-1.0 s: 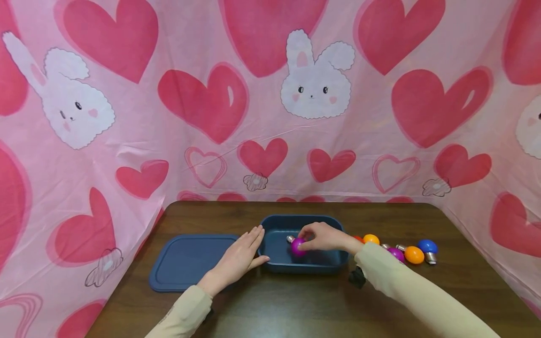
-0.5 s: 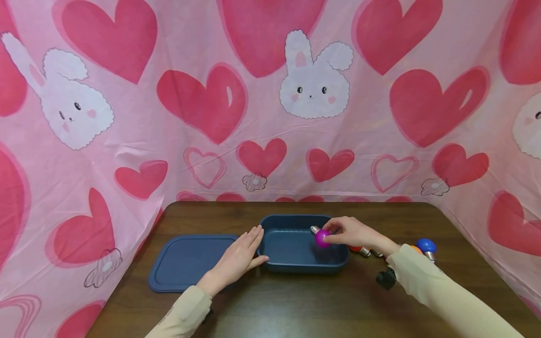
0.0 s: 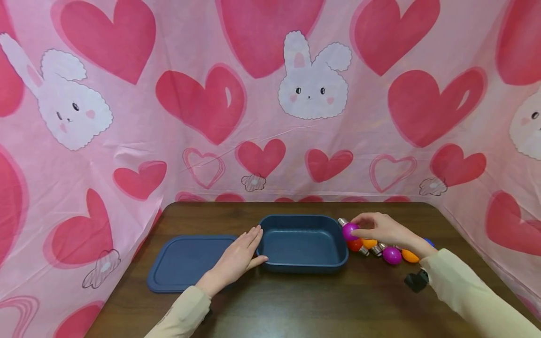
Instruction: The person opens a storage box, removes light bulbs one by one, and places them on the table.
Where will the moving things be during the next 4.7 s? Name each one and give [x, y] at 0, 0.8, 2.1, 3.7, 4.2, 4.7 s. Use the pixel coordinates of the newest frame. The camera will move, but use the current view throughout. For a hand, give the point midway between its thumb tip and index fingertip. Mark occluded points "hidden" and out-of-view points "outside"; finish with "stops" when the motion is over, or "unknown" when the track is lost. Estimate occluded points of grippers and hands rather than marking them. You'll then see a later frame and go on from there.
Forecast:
purple light bulb: [349, 230] [402, 230] [444, 247] hidden hidden [444, 257]
right hand: [353, 232] [408, 232] [452, 249] unknown

